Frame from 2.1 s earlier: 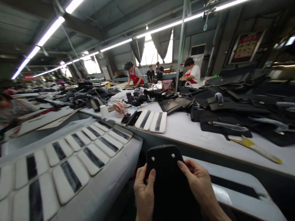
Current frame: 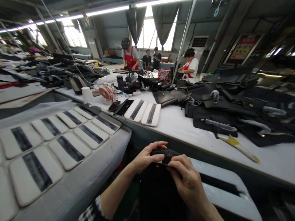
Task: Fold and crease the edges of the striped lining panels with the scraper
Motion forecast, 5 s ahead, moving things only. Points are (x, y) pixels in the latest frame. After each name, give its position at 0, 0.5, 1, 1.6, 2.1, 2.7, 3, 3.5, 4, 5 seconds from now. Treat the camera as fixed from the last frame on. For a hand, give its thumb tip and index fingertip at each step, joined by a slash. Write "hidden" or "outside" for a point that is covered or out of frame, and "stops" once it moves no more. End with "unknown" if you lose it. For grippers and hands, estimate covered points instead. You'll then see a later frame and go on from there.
black bag with studded base: (160, 187) (170, 209) outside (164, 206) (167, 199) (169, 193) (166, 188) (169, 182) (171, 180) (167, 188)
left hand: (163, 156)/(166, 146) (174, 173)/(179, 158) (171, 165)/(175, 155) (160, 182)/(155, 157) (159, 175)/(156, 160) (156, 170)/(152, 159) (155, 168)/(149, 160) (157, 161)/(149, 152) (160, 159)/(156, 159) (161, 177)/(172, 158)
right hand: (172, 165)/(169, 166) (177, 190)/(169, 189) outside (170, 165)/(168, 167) (171, 161)/(170, 163) (187, 159)/(188, 159) (176, 188)/(184, 180) (185, 164)/(184, 169) (189, 165)/(186, 168) (177, 175)/(178, 180)

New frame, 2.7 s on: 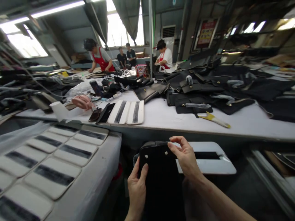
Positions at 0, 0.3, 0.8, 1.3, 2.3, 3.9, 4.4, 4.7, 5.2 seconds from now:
black bag with studded base: (160, 181) (159, 178) (158, 172) (158, 169) (154, 178) (123, 207) (112, 209) (116, 198) (130, 185)
left hand: (146, 164)/(142, 156) (145, 163)/(140, 157) (143, 156)/(137, 150) (145, 153)/(143, 155) (148, 170)/(156, 149) unknown
right hand: (170, 145)/(172, 145) (167, 174)/(173, 164) (168, 151)/(170, 155) (171, 150)/(171, 153) (162, 163)/(163, 167) (153, 169)/(150, 166) (127, 188)/(130, 173) (129, 181)/(134, 173) (146, 161)/(149, 167)

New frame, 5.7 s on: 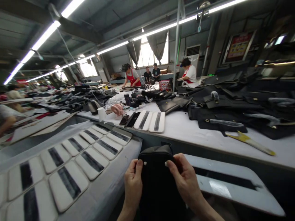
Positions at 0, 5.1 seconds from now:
left hand: (142, 162)/(144, 168) outside/(269, 180)

